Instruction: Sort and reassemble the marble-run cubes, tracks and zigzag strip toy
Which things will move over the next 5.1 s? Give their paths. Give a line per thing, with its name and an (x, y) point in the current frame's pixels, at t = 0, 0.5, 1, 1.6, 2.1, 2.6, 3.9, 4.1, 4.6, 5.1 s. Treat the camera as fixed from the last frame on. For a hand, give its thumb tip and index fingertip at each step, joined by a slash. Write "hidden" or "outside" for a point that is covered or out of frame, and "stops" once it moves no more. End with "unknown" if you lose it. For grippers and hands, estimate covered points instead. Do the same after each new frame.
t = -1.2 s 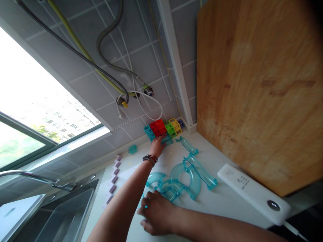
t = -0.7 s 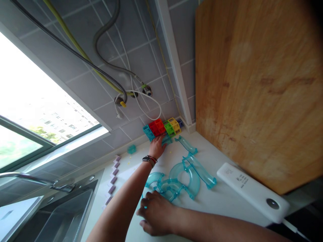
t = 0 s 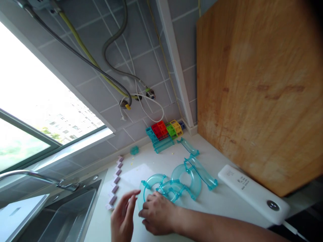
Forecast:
small curved teal track: (155, 179) (155, 179) (155, 179) (155, 179) (155, 179) (155, 179) (149, 170) (158, 174) (174, 230) (177, 225)
left hand: (135, 202)/(139, 195) outside (150, 216)/(144, 203) (150, 220)/(143, 205) (149, 221)/(141, 205) (141, 222)/(140, 207) (147, 216)/(146, 207) (147, 217)/(146, 209) (149, 219)/(140, 204) (146, 218)/(147, 213)
right hand: (142, 226)/(142, 217) outside (194, 213)/(188, 206) (189, 217)/(186, 209) (188, 217)/(186, 209) (187, 221)/(184, 214) (146, 179)/(151, 179) (148, 179)/(153, 178) (163, 240)/(171, 239) (164, 230)/(172, 234)

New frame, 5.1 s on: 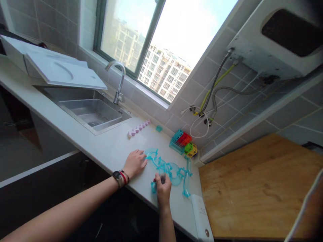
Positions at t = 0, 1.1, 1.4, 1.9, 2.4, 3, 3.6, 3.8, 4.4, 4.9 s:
small curved teal track: (158, 181) (157, 180) (160, 180) (162, 181) (158, 181) (158, 180) (162, 177) (157, 175) (154, 174) (153, 174)
small curved teal track: (149, 153) (157, 140) (164, 165) (163, 173) (161, 170) (157, 173) (155, 171) (153, 171) stops
left hand: (147, 160)/(147, 159) (153, 138)/(150, 137) (157, 160)/(155, 159) (158, 167)/(156, 166) (158, 170)/(155, 166) (157, 168)/(153, 165) (157, 168)/(156, 165) (156, 167)/(155, 163) (156, 172)/(154, 166) (157, 172)/(154, 165)
right hand: (158, 173)/(156, 180) (158, 172)/(155, 173) (164, 171)/(158, 176) (170, 173)/(162, 178) (163, 174)/(161, 169) (160, 180)/(158, 167) (163, 175)/(161, 172) (157, 176)/(159, 168) (156, 176)/(156, 170) (156, 176)/(156, 170)

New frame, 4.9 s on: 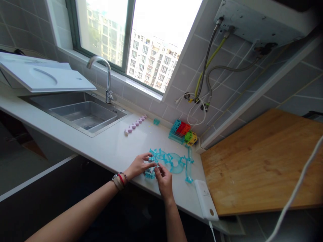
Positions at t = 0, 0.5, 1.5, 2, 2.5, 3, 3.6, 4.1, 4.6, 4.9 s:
small curved teal track: (153, 167) (152, 168) (148, 157) (151, 157) (153, 133) (160, 130) (164, 132) stops
small curved teal track: (149, 166) (149, 167) (146, 156) (149, 156) (151, 132) (159, 130) (163, 131) stops
left hand: (156, 164)/(153, 159) (156, 164)/(153, 159) (148, 150)/(150, 152) (151, 153)/(150, 152) (157, 133)/(156, 128) (164, 131)/(160, 126) (169, 126)/(164, 128) (153, 150)/(152, 152) (142, 152)/(141, 154) (138, 149)/(138, 151)
right hand: (156, 168)/(157, 163) (156, 169)/(157, 163) (160, 168)/(157, 165) (159, 167)/(157, 165) (160, 167)/(156, 165) (159, 168)/(155, 166) (157, 169)/(154, 167) (158, 167)/(154, 167) (160, 160)/(157, 159) (158, 160)/(159, 152)

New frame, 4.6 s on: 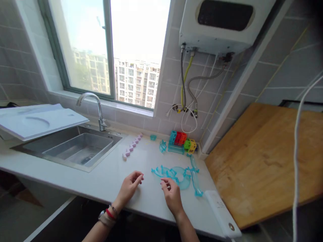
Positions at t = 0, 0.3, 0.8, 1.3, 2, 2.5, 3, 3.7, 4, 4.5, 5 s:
small curved teal track: (168, 173) (168, 172) (169, 162) (183, 166) (177, 164) (172, 163) (168, 165) (171, 164) (169, 166) (166, 165) (160, 162)
small curved teal track: (158, 175) (158, 175) (158, 175) (164, 181) (158, 158) (155, 161) (157, 164) (158, 162) (161, 163) (163, 166) (158, 163)
left hand: (143, 175)/(143, 177) (139, 174)/(139, 175) (140, 176)/(141, 178) (168, 188)/(168, 173) (162, 158)/(161, 156) (153, 151)/(161, 158) (158, 156)/(162, 161) (161, 159)/(162, 157) (163, 164)/(164, 157) (165, 167)/(165, 158) (158, 155)/(161, 159)
right hand: (163, 180)/(160, 179) (162, 179)/(161, 169) (166, 162)/(166, 160) (185, 157)/(182, 157) (183, 159)/(173, 158) (178, 161)/(172, 159) (166, 170)/(166, 164) (171, 163)/(170, 160) (171, 162)/(167, 163) (167, 166)/(165, 163) (168, 165)/(167, 164)

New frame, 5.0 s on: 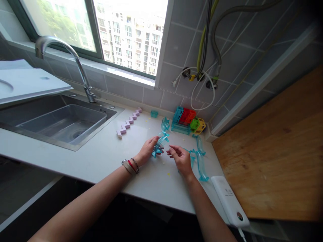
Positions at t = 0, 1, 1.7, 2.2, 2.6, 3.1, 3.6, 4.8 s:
small curved teal track: (160, 144) (151, 124) (149, 126) (149, 126) (155, 121) (159, 122) stops
small curved teal track: (158, 145) (150, 124) (147, 126) (147, 126) (153, 121) (157, 122) stops
left hand: (159, 136)/(163, 139) (150, 129)/(154, 119) (145, 132)/(143, 119) (151, 130)/(147, 124) (154, 127)/(152, 123) (156, 127)/(156, 122) (155, 130)/(159, 121) (159, 148)/(163, 149)
right hand: (171, 149)/(169, 146) (169, 149)/(165, 151) (164, 155)/(160, 154) (165, 154)/(162, 154) (166, 153)/(163, 151) (169, 152)/(166, 150) (170, 152)/(166, 150) (178, 173)/(181, 158)

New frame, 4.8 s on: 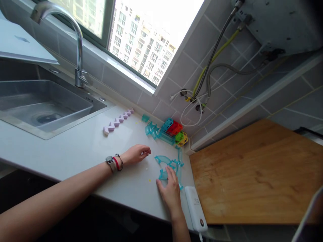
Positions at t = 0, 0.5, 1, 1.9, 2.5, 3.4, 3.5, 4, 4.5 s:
wide curved teal track: (167, 175) (162, 170) (160, 167) (159, 168) (152, 169) (152, 168) (152, 167) (153, 164) (157, 148)
wide curved teal track: (164, 159) (164, 159) (163, 157) (161, 158) (156, 159) (156, 158) (156, 157) (156, 152) (159, 137)
left hand: (147, 154)/(150, 156) (147, 154)/(151, 156) (147, 155)/(151, 156) (151, 171)/(157, 165) (151, 157)/(153, 155) (145, 155)/(150, 155) (146, 154)/(150, 155) (151, 150)/(151, 150) (151, 144)/(148, 145)
right hand: (160, 181)/(164, 167) (164, 178)/(161, 163) (160, 170)/(157, 155) (170, 164)/(168, 158) (160, 167)/(164, 157) (155, 173)/(163, 157) (156, 171)/(165, 156) (164, 166)/(166, 159) (163, 161)/(172, 150)

